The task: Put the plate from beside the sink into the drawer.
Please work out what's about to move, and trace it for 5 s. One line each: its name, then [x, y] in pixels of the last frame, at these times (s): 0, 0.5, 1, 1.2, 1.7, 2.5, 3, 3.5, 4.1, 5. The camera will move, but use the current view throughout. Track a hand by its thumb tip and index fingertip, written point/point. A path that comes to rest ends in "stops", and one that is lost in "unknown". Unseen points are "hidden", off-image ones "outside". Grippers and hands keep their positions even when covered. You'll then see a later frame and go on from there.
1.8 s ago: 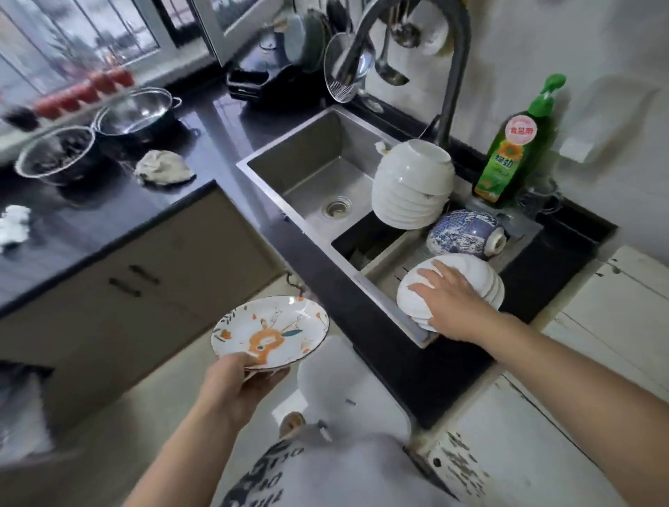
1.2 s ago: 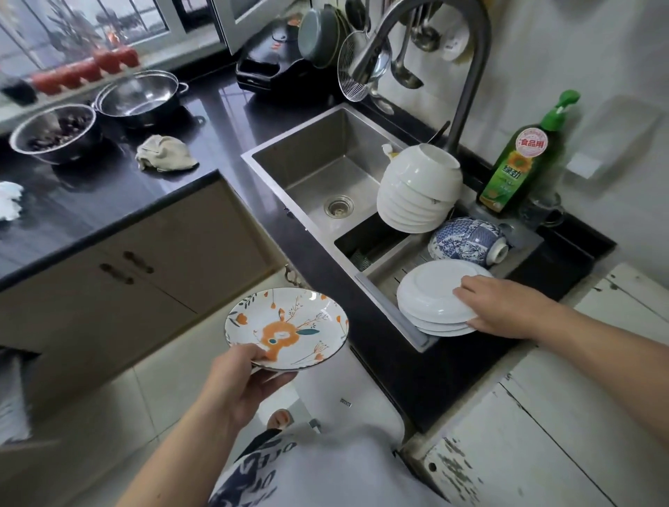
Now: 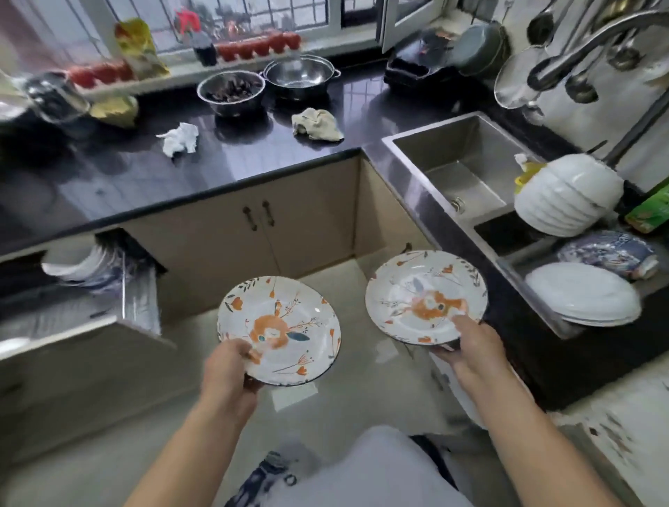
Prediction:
white plate with orange deer pattern: [279, 329] outside outside outside outside outside outside outside outside outside
white plate with orange deer pattern: [426, 297] [155, 343] outside outside outside outside outside outside stops
left hand: [249, 356]/[250, 337] outside outside outside outside outside outside outside outside outside
right hand: [444, 320]/[442, 306] [186, 340]/[174, 344] [20, 306]/[18, 306] outside outside outside outside outside outside outside

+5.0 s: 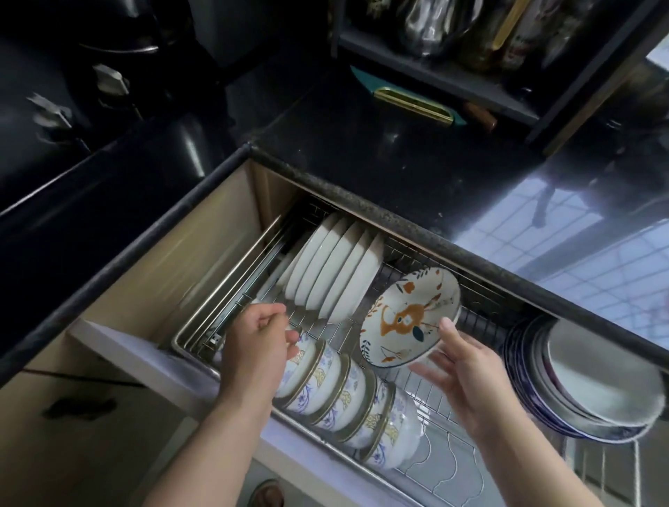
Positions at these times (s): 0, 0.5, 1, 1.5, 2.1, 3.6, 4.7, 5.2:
white plate with orange deer pattern: [410, 317] [374, 280] [372, 282] [363, 275] stops
left hand: [279, 316]/[289, 304] [278, 315]/[288, 301] [285, 325]/[297, 314] [291, 321]/[302, 313] unknown
right hand: [436, 321]/[424, 324] [357, 265]/[370, 285] [353, 274]/[369, 288] [407, 355]/[416, 340] unknown

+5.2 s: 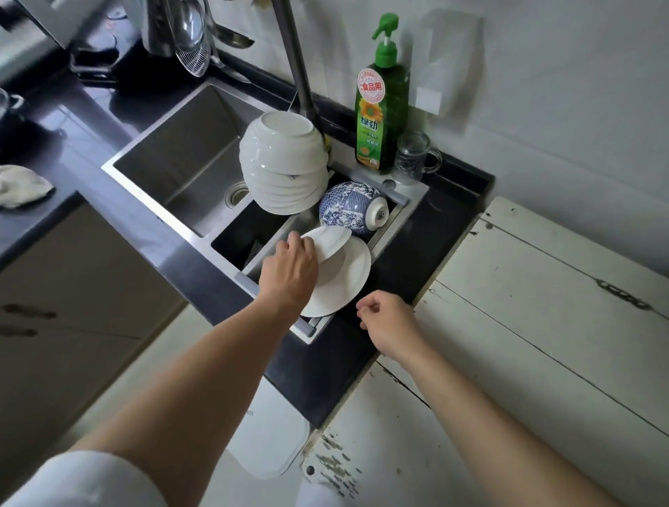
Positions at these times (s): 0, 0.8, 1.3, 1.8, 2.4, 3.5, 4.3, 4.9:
white plate with orange deer pattern: [319, 246] [198, 296] [117, 356] [52, 446] outside outside outside outside
white plate with orange deer pattern: [334, 276] [330, 272] [324, 266] [210, 292] outside outside outside outside
left hand: [298, 261]/[300, 250] [184, 343]/[182, 310] [108, 409]/[96, 362] [42, 493]/[38, 445] outside outside outside outside
right hand: [365, 306]/[354, 307] [361, 290]/[341, 276] [334, 271]/[334, 268] [219, 328]/[218, 317] outside outside outside outside

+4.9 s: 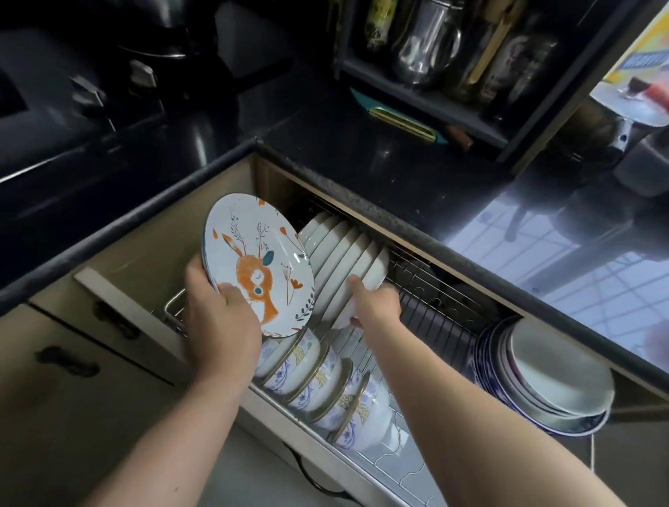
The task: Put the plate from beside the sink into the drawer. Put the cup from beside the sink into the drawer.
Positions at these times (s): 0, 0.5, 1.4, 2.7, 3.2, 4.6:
white plate with orange deer pattern: [258, 264] [274, 272] [422, 342] [373, 285] [487, 302] hidden
left hand: [222, 284]/[212, 250] [232, 286]/[233, 255] [257, 279]/[271, 280] [256, 294]/[276, 294] [443, 447]/[466, 480] unknown
right hand: [349, 271]/[366, 289] [366, 281]/[370, 296] [445, 368]/[426, 360] [353, 301]/[377, 297] outside/[598, 494] unknown

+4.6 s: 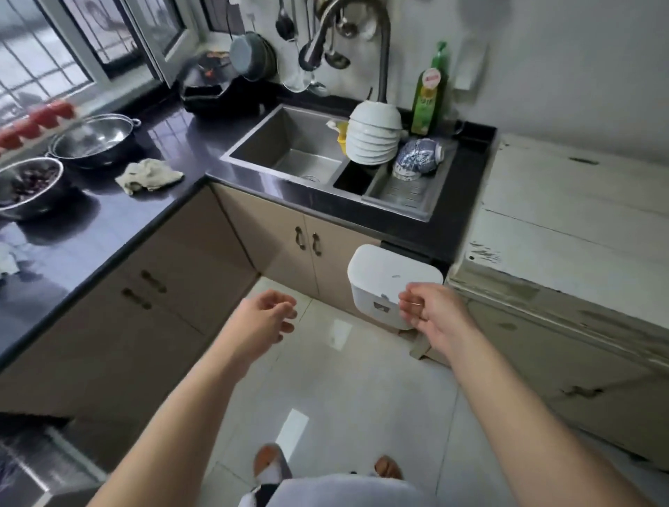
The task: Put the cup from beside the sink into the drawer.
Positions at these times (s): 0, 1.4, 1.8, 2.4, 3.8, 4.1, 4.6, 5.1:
white bowl with floral pattern inside: [376, 117] [357, 97] [361, 99] [356, 80] [294, 66] [288, 70] [289, 73] [293, 73]
left hand: [287, 306]/[298, 306] [288, 129]/[293, 130] [288, 126]/[294, 127] [319, 105]/[323, 117] [286, 107]/[301, 103] [273, 102]/[294, 104] [272, 104]/[293, 109] [276, 107]/[298, 111]
right hand: [410, 291]/[404, 289] [379, 124]/[380, 103] [385, 127]/[384, 107] [381, 127]/[382, 94] [306, 89]/[308, 105] [357, 121]/[377, 108] [360, 119]/[378, 108] [351, 106]/[374, 103]

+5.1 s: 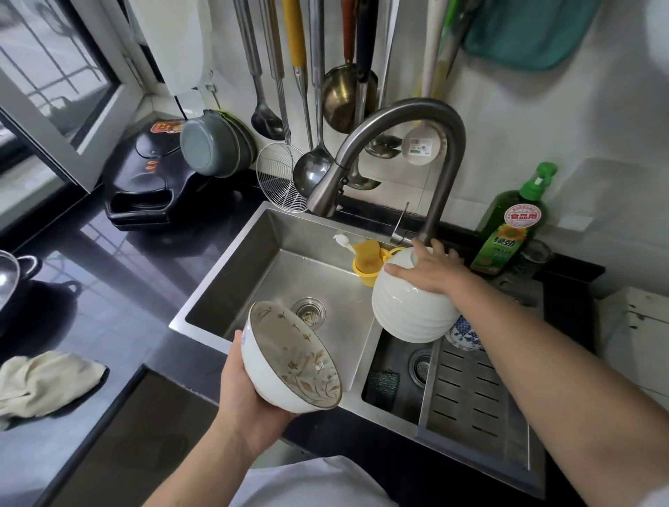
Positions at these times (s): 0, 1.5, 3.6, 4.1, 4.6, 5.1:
white bowl with floral pattern inside: [291, 358] [282, 330] hidden hidden hidden hidden
white bowl with floral pattern inside: [417, 286] [421, 294] outside outside hidden hidden
left hand: [253, 326]/[298, 322] [247, 301]/[290, 293] unknown
right hand: [385, 264]/[416, 238] [472, 290]/[435, 282] outside outside outside unknown

